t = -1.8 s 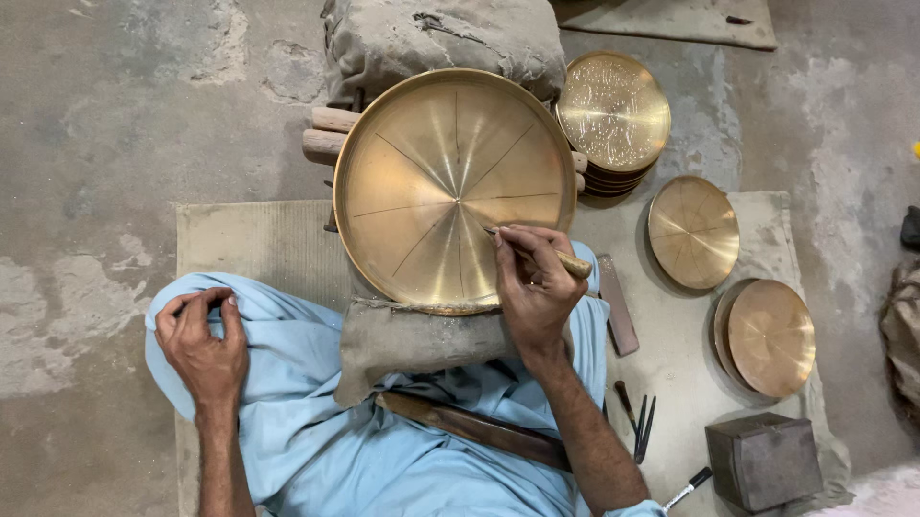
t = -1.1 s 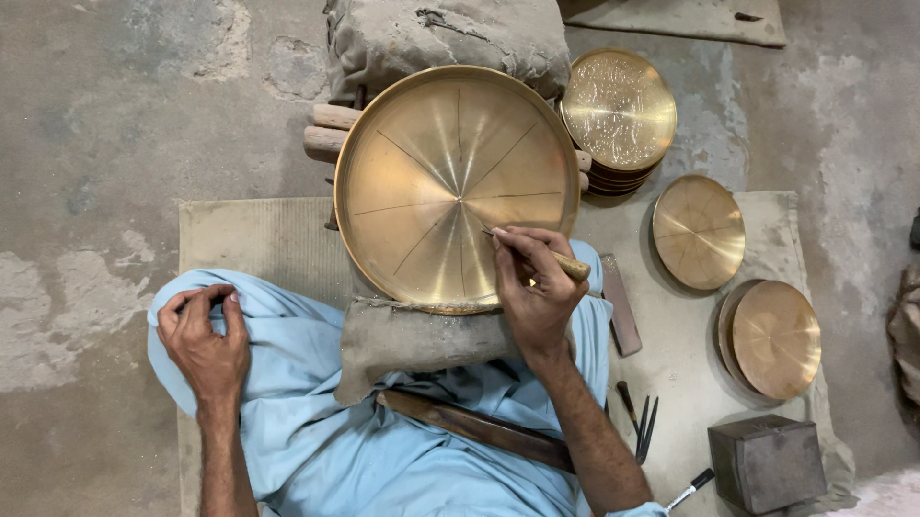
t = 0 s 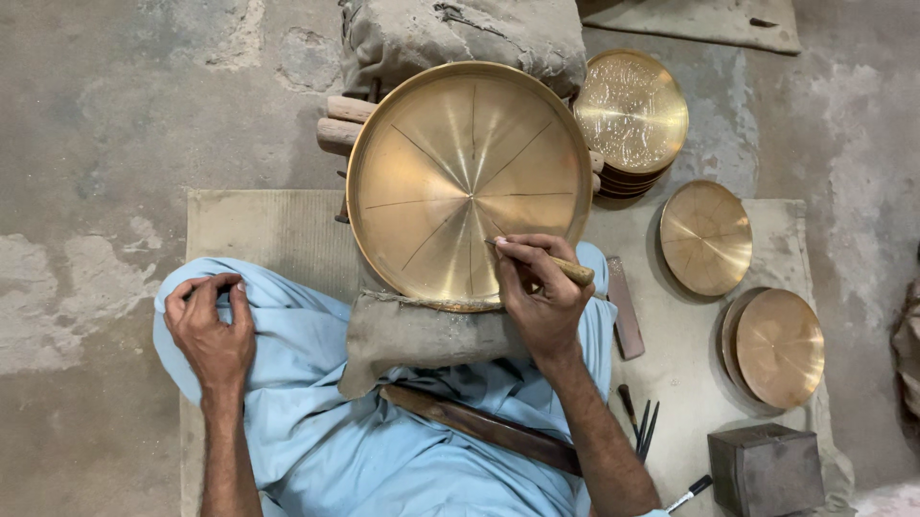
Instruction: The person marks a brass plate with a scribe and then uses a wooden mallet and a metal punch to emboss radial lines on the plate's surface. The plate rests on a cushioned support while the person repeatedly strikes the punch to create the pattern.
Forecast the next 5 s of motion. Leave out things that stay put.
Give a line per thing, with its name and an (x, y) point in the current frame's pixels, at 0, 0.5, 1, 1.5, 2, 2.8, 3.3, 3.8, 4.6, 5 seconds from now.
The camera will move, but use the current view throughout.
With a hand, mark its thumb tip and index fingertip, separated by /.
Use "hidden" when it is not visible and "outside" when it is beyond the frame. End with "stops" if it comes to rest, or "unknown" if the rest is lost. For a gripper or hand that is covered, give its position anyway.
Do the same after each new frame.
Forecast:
pointed metal punch: (555, 263) (552, 272) (548, 282) (545, 287) (541, 291) (590, 247) (571, 237) (565, 235) (558, 226) (558, 223)
right hand: (502, 254)/(501, 241) (500, 265)/(499, 253) (498, 281)/(495, 267) (496, 291)/(493, 281) (491, 300)/(488, 288) (529, 246)/(531, 233) (510, 238)/(513, 226) (510, 241)/(510, 229) (521, 257)/(512, 246) (530, 262)/(518, 251)

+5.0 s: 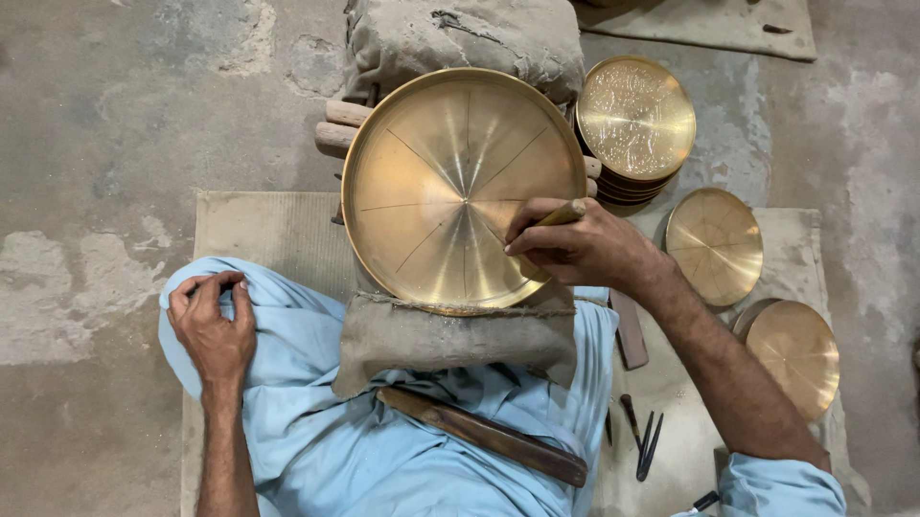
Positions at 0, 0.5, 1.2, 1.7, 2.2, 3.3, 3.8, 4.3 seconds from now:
pointed metal punch: (551, 223) (550, 221) (661, 274) (392, 346) (343, 274) (488, 185) (521, 201) (542, 218)
dark wooden mallet stick: (483, 434) (483, 434) (483, 434) (483, 434) (483, 434) (477, 434) (610, 412) (673, 270)
left hand: (242, 287)/(240, 283) (241, 286)/(240, 281) (245, 284)/(240, 280) (410, 357)/(429, 345) (360, 275)/(349, 282) (489, 225)/(488, 160) (502, 233)/(525, 186) (507, 239)/(544, 205)
right hand: (524, 261)/(511, 250) (528, 264)/(517, 251) (576, 268)/(572, 262) (484, 410)/(457, 395) (567, 240)/(560, 256) (490, 465)/(500, 434) (604, 451)/(594, 397) (639, 330)/(688, 286)

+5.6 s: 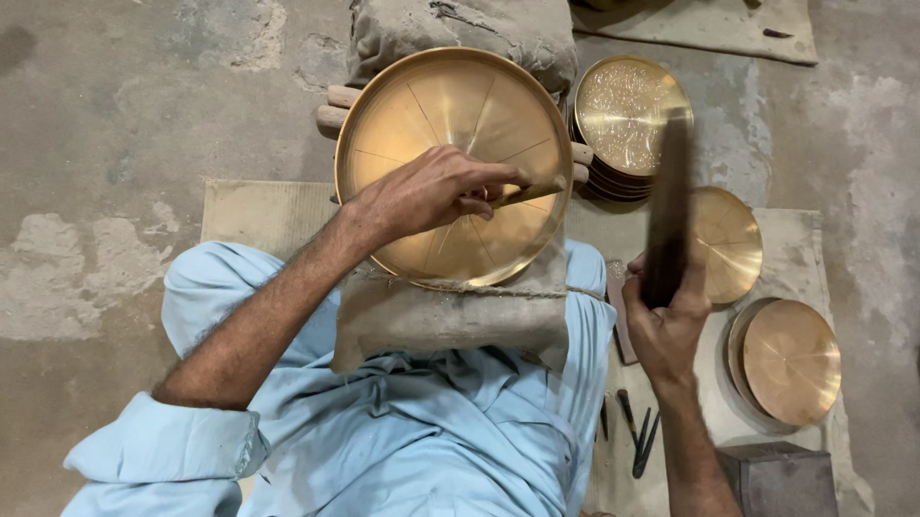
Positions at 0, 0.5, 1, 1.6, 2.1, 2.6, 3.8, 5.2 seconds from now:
pointed metal punch: (525, 194) (522, 194) (514, 193) (510, 188) (500, 185) (497, 185) (482, 189) (476, 199)
dark wooden mallet stick: (667, 218) (666, 210) (669, 202) (606, 208) (628, 194) (659, 167) (599, 183) (595, 188)
left hand: (490, 211)/(528, 178) (490, 215)/(525, 176) (484, 219)/(517, 176) (477, 218)/(508, 175) (470, 215)/(493, 170) (470, 218)/(488, 174) (464, 220)/(476, 171) (459, 232)/(475, 182)
right hand: (632, 276)/(677, 226) (632, 268)/(665, 217) (629, 262)/(666, 207) (626, 263)/(648, 200) (617, 254)/(644, 190) (615, 244)/(640, 180) (628, 247)/(634, 174) (623, 250)/(621, 181)

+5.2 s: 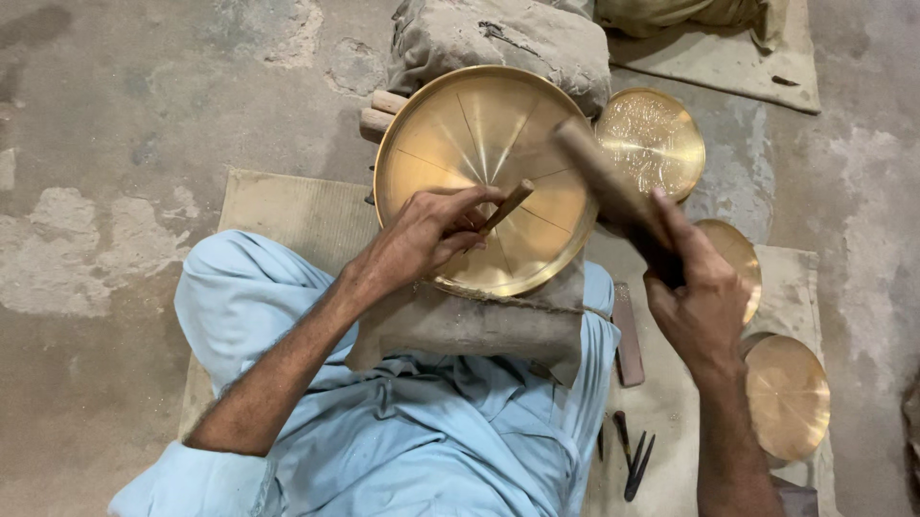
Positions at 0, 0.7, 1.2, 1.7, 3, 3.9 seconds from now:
pointed metal punch: (505, 208) (504, 212) (507, 212) (505, 220) (510, 221) (509, 228)
dark wooden mallet stick: (628, 208) (669, 185) (647, 204) (637, 213) (609, 248) (665, 236)
left hand: (483, 241)/(506, 191) (482, 242)/(503, 194) (483, 244)/(504, 194) (481, 252)/(506, 205) (481, 253)/(506, 207) (481, 260)/(505, 219)
right hand: (649, 273)/(657, 204) (648, 262)/(685, 196) (648, 270)/(663, 204) (635, 278)/(654, 212) (631, 296)/(635, 230) (623, 295)/(644, 241)

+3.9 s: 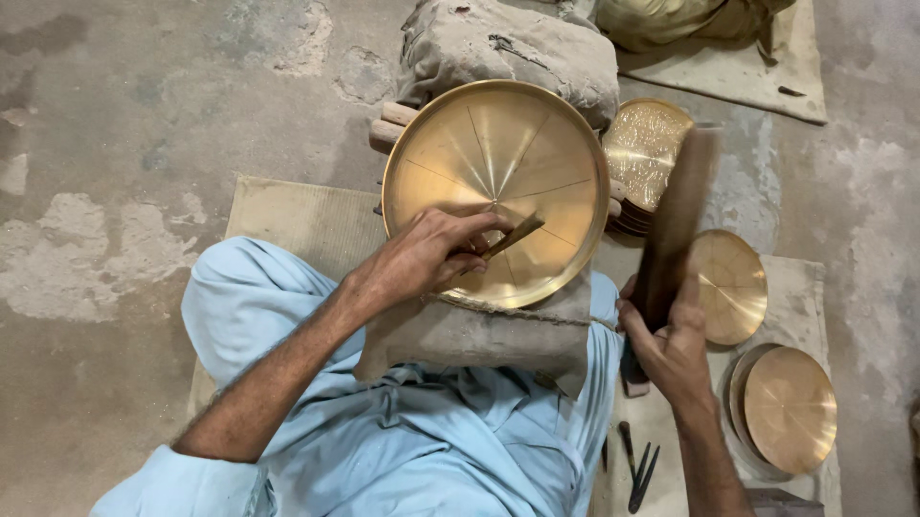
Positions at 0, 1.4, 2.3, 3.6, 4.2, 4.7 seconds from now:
pointed metal punch: (513, 237) (516, 263) (524, 266) (519, 192) (518, 186) (511, 181)
dark wooden mallet stick: (670, 247) (617, 312) (590, 336) (662, 200) (698, 136) (683, 126)
left hand: (485, 269)/(510, 228) (471, 284)/(513, 247) (478, 272)/(512, 246) (502, 225)/(522, 175) (500, 223)/(514, 169) (498, 221)/(506, 169)
right hand: (627, 306)/(648, 252) (611, 352)/(642, 295) (595, 389)/(617, 330) (680, 264)/(707, 203) (693, 231)/(706, 157) (688, 212)/(700, 127)

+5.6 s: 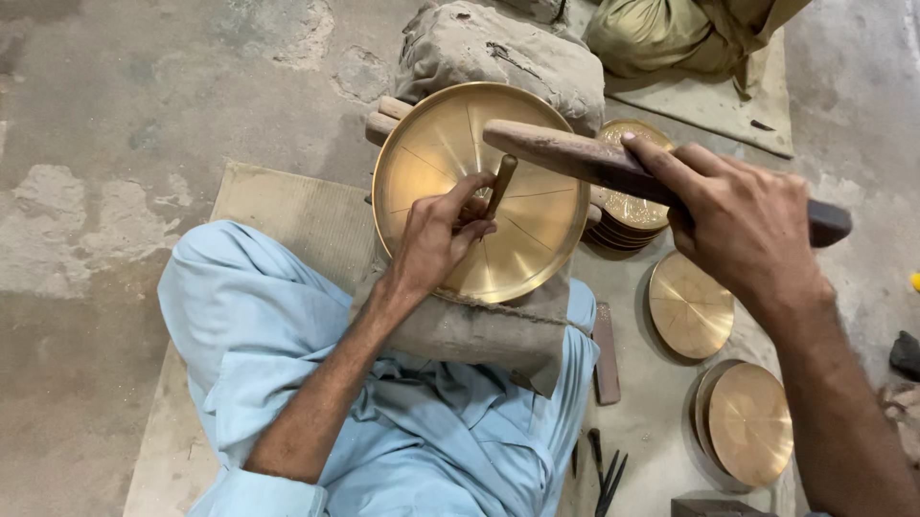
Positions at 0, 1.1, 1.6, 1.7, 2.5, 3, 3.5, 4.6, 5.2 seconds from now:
pointed metal punch: (499, 188) (486, 196) (480, 201) (476, 202) (467, 210) (464, 216) (464, 218) (459, 236) (475, 194)
dark wooden mallet stick: (654, 175) (654, 170) (646, 173) (622, 145) (618, 141) (575, 132) (625, 159) (648, 204) (727, 223)
left hand: (495, 224)/(494, 178) (489, 229)/(483, 184) (488, 232)/(474, 187) (487, 234)/(471, 192) (486, 234)/(467, 203) (483, 239)/(464, 213) (485, 239)/(463, 210) (487, 248)/(453, 215) (485, 231)/(465, 171)
right hand: (671, 203)/(649, 139) (667, 194)/(632, 134) (654, 192)/(609, 137) (644, 180)/(618, 111) (659, 178)/(613, 106) (620, 175)/(584, 90) (627, 178)/(580, 110) (613, 215)/(555, 169) (645, 286)/(678, 258)

